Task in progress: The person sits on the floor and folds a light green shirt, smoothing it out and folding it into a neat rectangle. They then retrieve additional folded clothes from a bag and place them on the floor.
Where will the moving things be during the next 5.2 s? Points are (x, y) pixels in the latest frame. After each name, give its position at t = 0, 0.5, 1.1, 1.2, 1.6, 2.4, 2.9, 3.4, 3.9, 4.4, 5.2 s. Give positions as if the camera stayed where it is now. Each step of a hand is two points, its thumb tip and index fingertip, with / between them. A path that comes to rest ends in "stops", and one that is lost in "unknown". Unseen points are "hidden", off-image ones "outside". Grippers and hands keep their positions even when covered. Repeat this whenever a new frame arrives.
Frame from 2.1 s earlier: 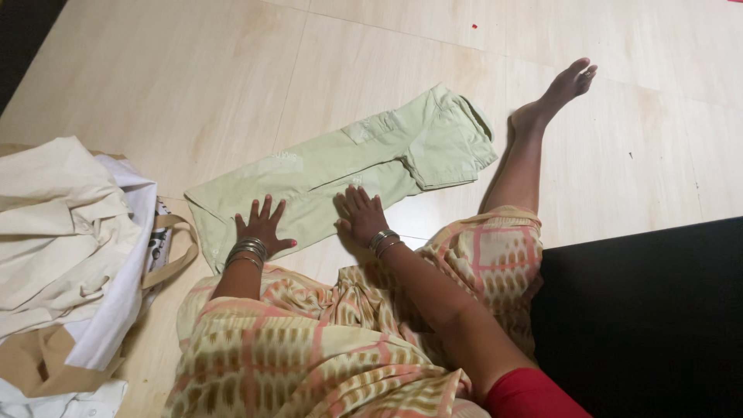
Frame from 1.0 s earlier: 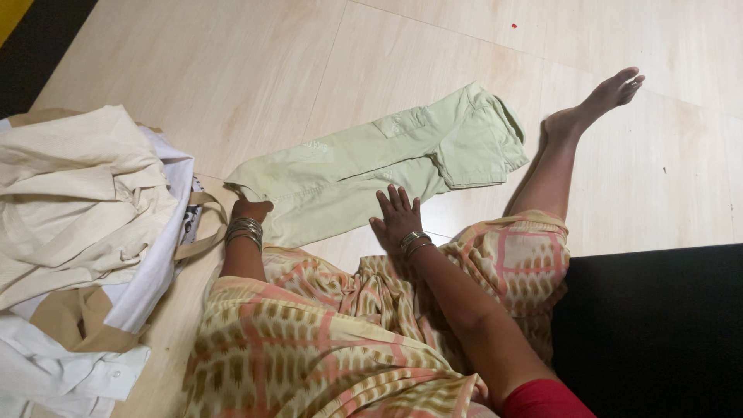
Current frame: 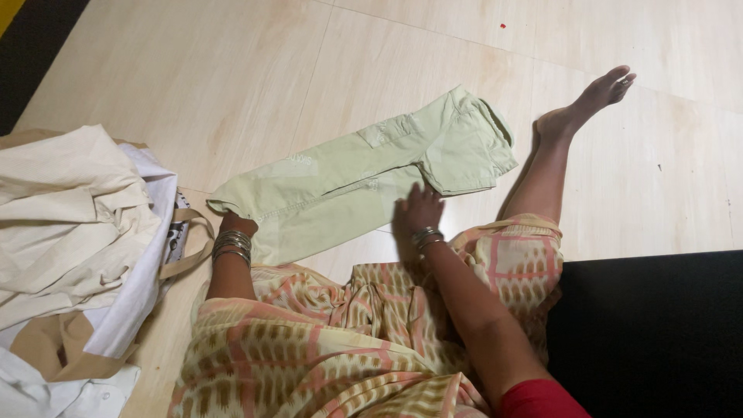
light green shirt: (363, 180) (369, 185) (359, 197) (359, 199) (406, 188) (402, 182) (404, 184) (401, 184) (366, 194) (360, 197) (366, 190)
left hand: (249, 225)/(240, 219) (248, 233)/(241, 230) (244, 216)/(229, 201) (245, 210)/(232, 192) (328, 176)/(317, 148) (327, 209)/(306, 198) (343, 224)/(319, 187) (334, 213)/(305, 199) (277, 209)/(256, 190) (389, 247)/(384, 211) (311, 211)/(321, 205)
right hand: (397, 201)/(411, 182) (323, 221)/(326, 191) (389, 221)/(404, 196) (388, 225)/(403, 199) (403, 223)/(417, 199) (393, 191)/(410, 176) (394, 172)/(400, 168) (462, 176)/(487, 160) (449, 199)/(484, 183) (444, 207)/(456, 200) (327, 217)/(346, 173)

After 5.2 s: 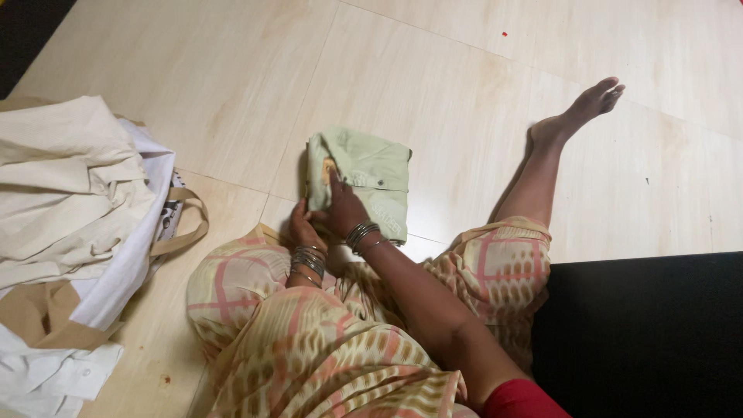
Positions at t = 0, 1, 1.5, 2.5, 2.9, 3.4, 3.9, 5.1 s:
light green shirt: (360, 183) (356, 194) (353, 202) (355, 198) (357, 203) (354, 189) (335, 199) (340, 196)
left hand: (303, 203)/(312, 197) (326, 223)/(299, 201) (355, 256)/(353, 224) (344, 208)/(332, 186) (364, 227)/(358, 197) (323, 206)/(335, 180) (347, 226)/(341, 197) (348, 218)/(340, 194)
right hand: (320, 209)/(341, 165) (409, 194)/(431, 178) (349, 192)/(360, 165) (396, 199)/(414, 180) (389, 198)/(398, 176) (375, 239)/(387, 231) (349, 232)/(351, 206) (381, 198)/(393, 174)

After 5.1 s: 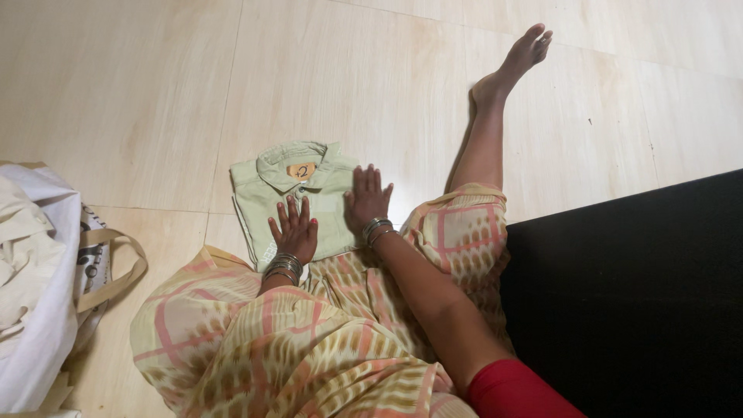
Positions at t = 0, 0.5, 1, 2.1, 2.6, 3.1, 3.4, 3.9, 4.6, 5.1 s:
light green shirt: (297, 203) (297, 203) (297, 203) (297, 203) (297, 203) (297, 203) (297, 203) (307, 199) (308, 204) (313, 207)
left hand: (314, 221)/(302, 198) (310, 221)/(297, 198) (282, 218)/(274, 194) (322, 231)/(318, 199) (261, 213)/(237, 182) (332, 232)/(338, 206) (307, 224)/(311, 200) (305, 209)/(288, 180) (264, 220)/(244, 202) (276, 228)/(251, 228)
right hand: (343, 196)/(352, 169) (319, 218)/(328, 188) (337, 211)/(348, 184) (340, 211)/(350, 184) (340, 212)/(351, 185) (341, 210)/(353, 183) (340, 211)/(351, 183) (341, 213)/(354, 186) (342, 216)/(353, 189) (345, 222)/(358, 195)

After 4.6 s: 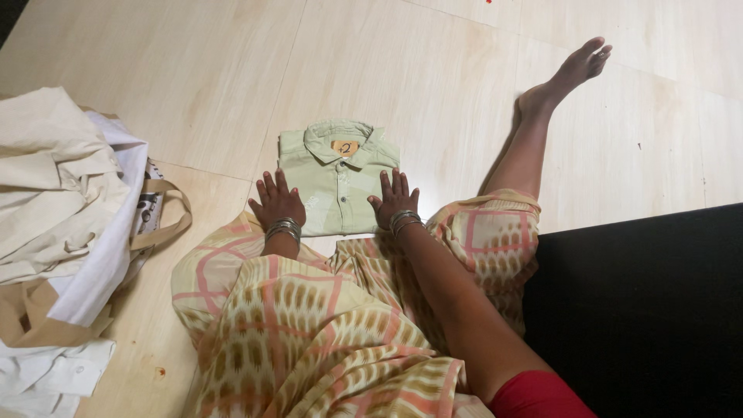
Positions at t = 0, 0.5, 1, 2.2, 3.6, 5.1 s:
left hand: (295, 191)/(278, 171) (305, 200)/(281, 197) (313, 211)/(290, 206) (311, 213)/(291, 206) (314, 210)/(293, 202) (297, 193)/(276, 175)
right hand: (371, 196)/(385, 171) (372, 202)/(388, 178) (375, 212)/(388, 187) (553, 35)/(596, 37) (471, 231)/(446, 201) (403, 197)/(419, 168)

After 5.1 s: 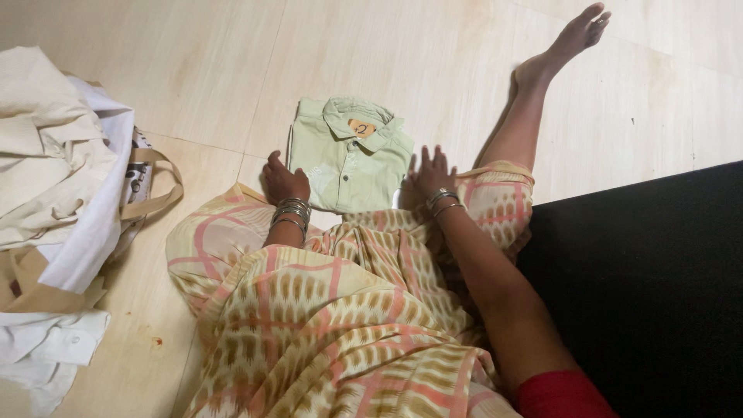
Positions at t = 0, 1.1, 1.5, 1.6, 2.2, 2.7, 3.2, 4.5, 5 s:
light green shirt: (349, 158) (345, 136) (340, 136) (339, 136) (339, 136) (339, 136) (329, 135) (314, 132) (314, 141)
left hand: (301, 170)/(281, 151) (300, 167)/(297, 137) (328, 174)/(321, 149) (332, 178)/(321, 150) (323, 173)/(316, 143) (342, 187)/(320, 144) (319, 159)/(320, 127) (321, 164)/(315, 130) (341, 187)/(329, 153)
right hand: (407, 176)/(423, 147) (355, 177)/(374, 151) (340, 190)/(334, 167) (355, 180)/(351, 158) (333, 201)/(330, 174) (375, 170)/(382, 148) (338, 203)/(334, 193) (340, 217)/(340, 197) (325, 179)/(325, 150)

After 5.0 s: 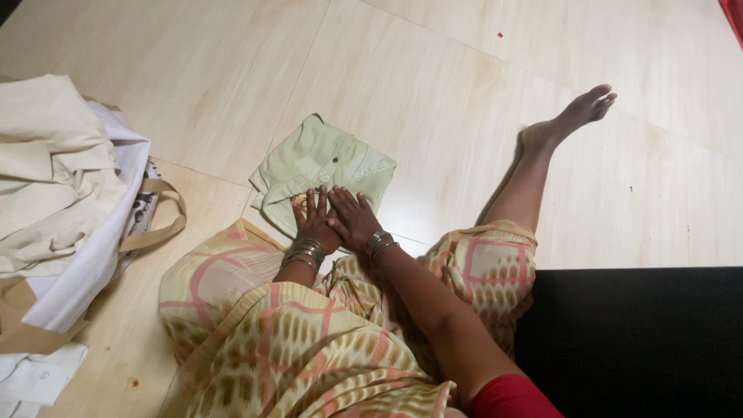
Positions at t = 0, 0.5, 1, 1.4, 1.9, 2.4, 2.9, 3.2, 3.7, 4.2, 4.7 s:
light green shirt: (322, 180) (331, 175) (340, 182) (342, 185) (341, 188) (337, 194) (337, 194) (337, 194) (361, 201) stops
left hand: (343, 226)/(335, 192) (328, 225)/(330, 181) (331, 200)/(319, 173) (337, 215)/(323, 183) (327, 188)/(319, 159) (327, 206)/(307, 181) (354, 214)/(341, 184) (319, 206)/(301, 182) (363, 208)/(349, 178) (328, 204)/(308, 179) (362, 220)/(360, 193)
right hand: (329, 219)/(332, 190) (362, 200)/(378, 177) (334, 225)/(335, 200) (345, 222)/(354, 193) (342, 227)/(341, 204) (377, 197)/(388, 174) (355, 201)/(360, 175) (364, 205)/(379, 181) (364, 211)/(376, 185) (389, 207)/(411, 187) (365, 218)/(376, 192)

